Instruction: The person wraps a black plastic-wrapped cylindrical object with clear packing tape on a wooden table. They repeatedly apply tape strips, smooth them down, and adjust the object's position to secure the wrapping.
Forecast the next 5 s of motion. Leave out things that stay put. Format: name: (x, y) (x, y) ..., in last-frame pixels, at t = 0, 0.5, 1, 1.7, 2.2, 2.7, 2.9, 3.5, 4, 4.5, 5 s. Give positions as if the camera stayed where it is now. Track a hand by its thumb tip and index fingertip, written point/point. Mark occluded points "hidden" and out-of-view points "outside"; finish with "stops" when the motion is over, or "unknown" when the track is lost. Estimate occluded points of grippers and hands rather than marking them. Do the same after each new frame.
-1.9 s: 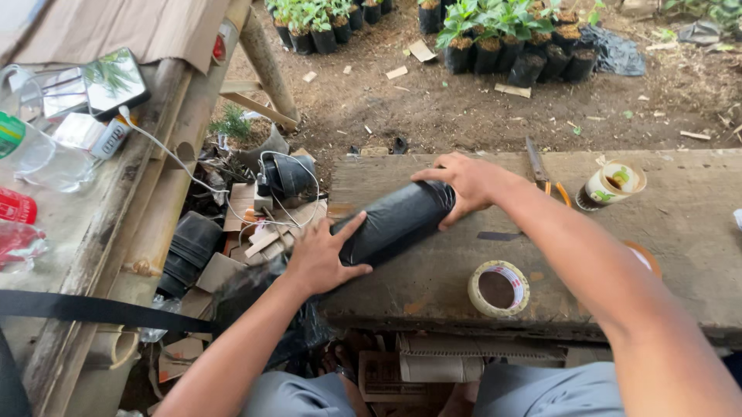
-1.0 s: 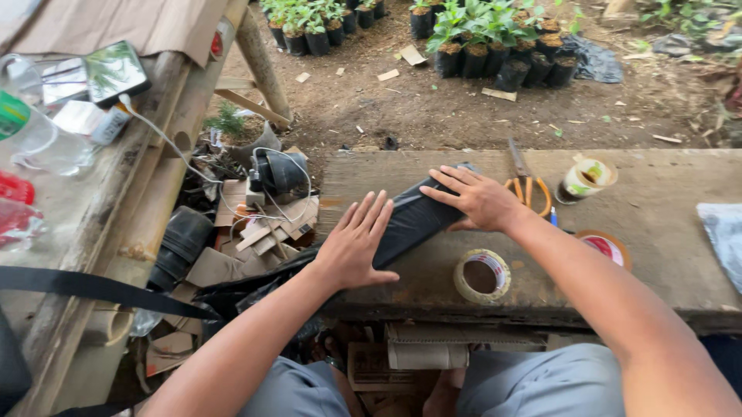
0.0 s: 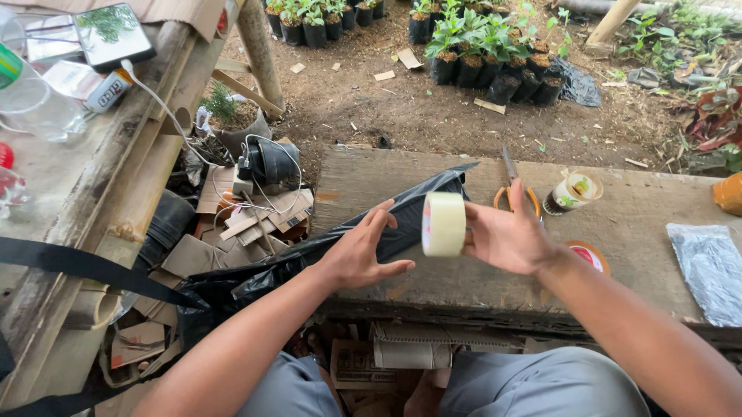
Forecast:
roll of clear packing tape: (443, 225) (406, 211) (405, 217) (417, 233) (420, 224) (420, 258) (417, 250) (421, 216) (384, 193) stops
left hand: (413, 268)/(394, 214) (409, 249)/(393, 220) (396, 249)/(396, 213) (392, 259)/(385, 203) (394, 261)/(390, 207) (395, 271)/(399, 242) (397, 259)/(400, 240) (399, 256)/(385, 211) (379, 256)/(379, 221) (359, 177)/(373, 155) (366, 179)/(384, 178)
right hand: (521, 180)/(433, 205) (466, 190)/(420, 202) (440, 244)/(433, 198) (438, 245)/(434, 221) (444, 227)/(437, 219) (427, 265)/(422, 231) (423, 249)/(441, 202) (411, 238)/(411, 212) (382, 215)/(396, 190) (384, 220)/(395, 189) (381, 217)/(388, 184)

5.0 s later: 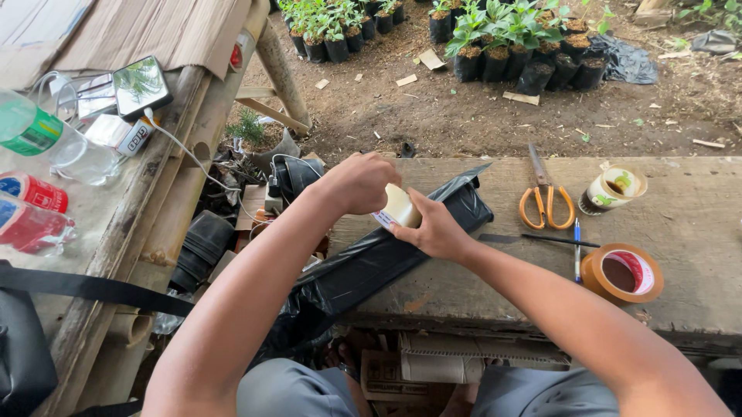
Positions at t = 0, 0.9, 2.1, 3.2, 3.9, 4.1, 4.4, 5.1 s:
roll of clear packing tape: (397, 208) (390, 206) (391, 205) (419, 255) (430, 269) stops
left hand: (373, 193)/(393, 190) (367, 177)/(360, 163) (379, 182)/(374, 186) (395, 210)/(391, 212) (398, 222)/(390, 212) (398, 218)/(393, 213) (391, 220)/(387, 209) (397, 275)/(385, 237)
right hand: (390, 230)/(398, 195) (386, 227)/(391, 197) (384, 225)/(393, 207) (421, 249)/(423, 254) (436, 264)/(433, 272) (438, 267)/(428, 269) (438, 267)/(425, 267) (438, 269)/(431, 272)

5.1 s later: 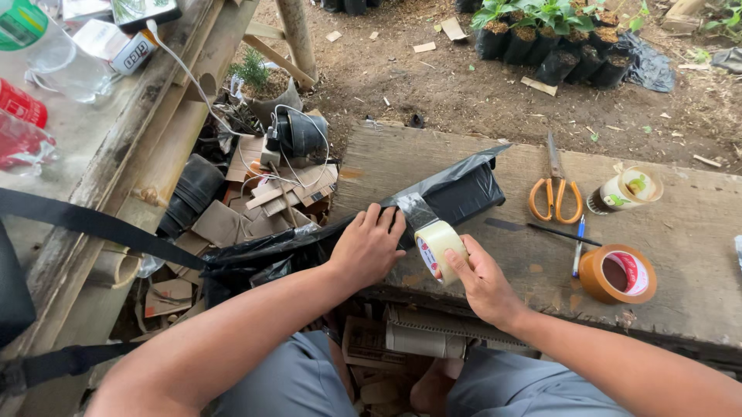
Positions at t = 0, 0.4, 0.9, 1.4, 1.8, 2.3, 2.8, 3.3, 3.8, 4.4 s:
roll of clear packing tape: (441, 251) (440, 256) (441, 262) (431, 263) (432, 278) (434, 279) (434, 279) (440, 278) stops
left hand: (403, 254)/(396, 213) (391, 226)/(392, 209) (388, 227)/(390, 216) (456, 193)/(432, 150) (430, 178)/(405, 152) (440, 273)/(415, 236) (440, 273)/(409, 237) (449, 278)/(413, 236) (453, 279)/(406, 226) (456, 280)/(407, 226)
right hand: (449, 252)/(439, 254) (446, 257)/(437, 260) (445, 258)/(437, 262) (437, 254)/(430, 264) (435, 263)/(423, 266) (479, 248)/(474, 237) (506, 233)/(504, 227) (505, 232)/(501, 222) (509, 241)/(509, 229) (501, 242)/(507, 225)

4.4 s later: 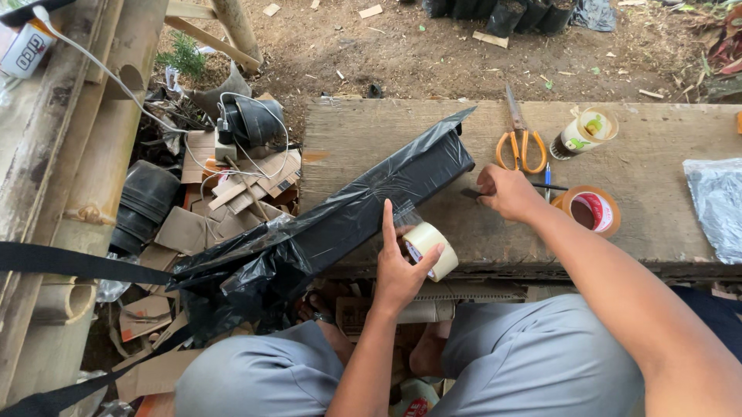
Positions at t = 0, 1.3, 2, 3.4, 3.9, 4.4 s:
roll of clear packing tape: (429, 251) (425, 254) (450, 309) (459, 199) (448, 197) (450, 199)
small dark cutter blade: (471, 193) (459, 218) (459, 218) hidden hidden hidden
left hand: (441, 248)/(384, 200) (438, 249)/(418, 227) (467, 310)/(459, 279) (412, 142)/(397, 121) (409, 149)/(391, 125) (392, 142)/(379, 114)
right hand: (480, 202)/(484, 184) (393, 222)/(361, 180) (401, 233)/(351, 188) (456, 188)/(453, 204) (451, 180)/(442, 192) (453, 185)/(445, 193)

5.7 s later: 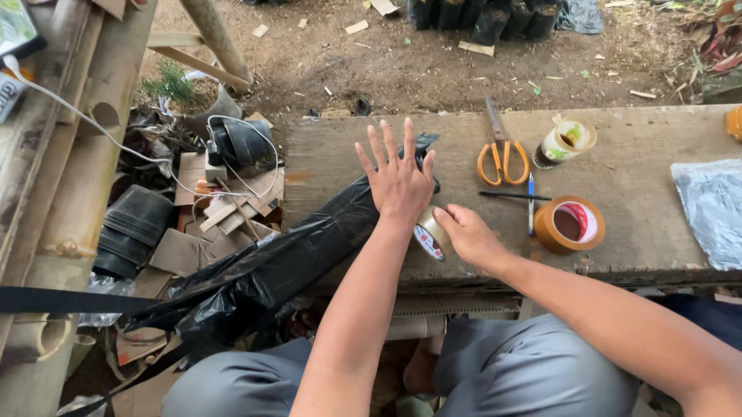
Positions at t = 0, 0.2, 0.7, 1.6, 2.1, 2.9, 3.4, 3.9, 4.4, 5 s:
long black plastic-wrapped package: (311, 246) (311, 246) (311, 246) (311, 246) (311, 246) (311, 246) (311, 246) (291, 245) (312, 242) (286, 248)
roll of clear packing tape: (432, 234) (435, 237) (442, 237) (441, 236) (444, 233) (443, 232) (441, 255) (377, 281) (218, 175) (287, 202)
left hand: (432, 158)/(407, 124) (429, 155)/(406, 121) (446, 229)/(418, 200) (454, 238)/(402, 193) (456, 232)/(420, 210) (456, 234)/(428, 208) (459, 260)/(431, 228) (390, 308)/(401, 259) (228, 177)/(203, 121) (247, 161)/(279, 161)
right hand: (436, 215)/(438, 230) (443, 211)/(429, 225) (464, 198)/(449, 210) (471, 214)/(467, 209) (455, 196)/(440, 192) (462, 195)/(445, 190) (463, 169)/(461, 156) (410, 225)/(367, 170) (432, 197)/(390, 146) (374, 385)/(338, 361)

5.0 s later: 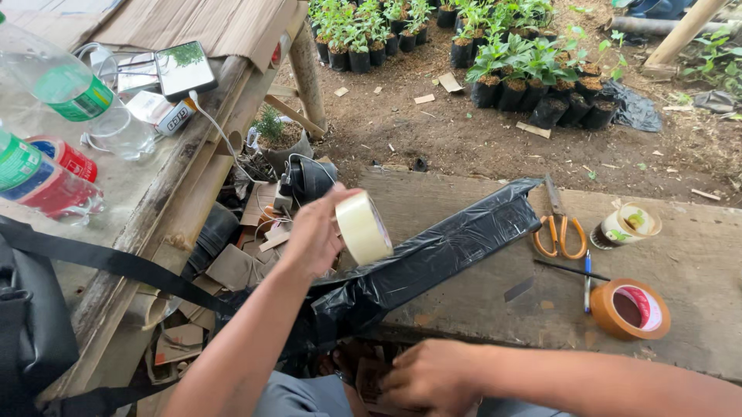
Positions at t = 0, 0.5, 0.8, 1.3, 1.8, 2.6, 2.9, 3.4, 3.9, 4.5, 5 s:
roll of clear packing tape: (363, 228) (428, 298) (439, 295) (434, 304) (427, 309) (425, 309) (429, 312) (428, 314) (426, 319) stops
left hand: (342, 188)/(361, 193) (418, 264)/(410, 235) (417, 266)/(409, 229) (407, 256)/(396, 229) (403, 243)/(389, 221) (400, 248)/(387, 235) (370, 257)/(375, 245) (370, 281)/(381, 263) (369, 280)/(376, 268) (367, 279)/(379, 262) (448, 244)/(432, 224)
right hand: (414, 415)/(383, 384) (437, 330)/(454, 300) (453, 334)/(465, 303) (440, 314)/(445, 315) (432, 297)/(420, 302) (432, 296)/(420, 304) (434, 297)/(422, 305) (433, 301)/(421, 309) (430, 310)/(424, 320) (425, 308)/(422, 319) (422, 306)/(416, 315)

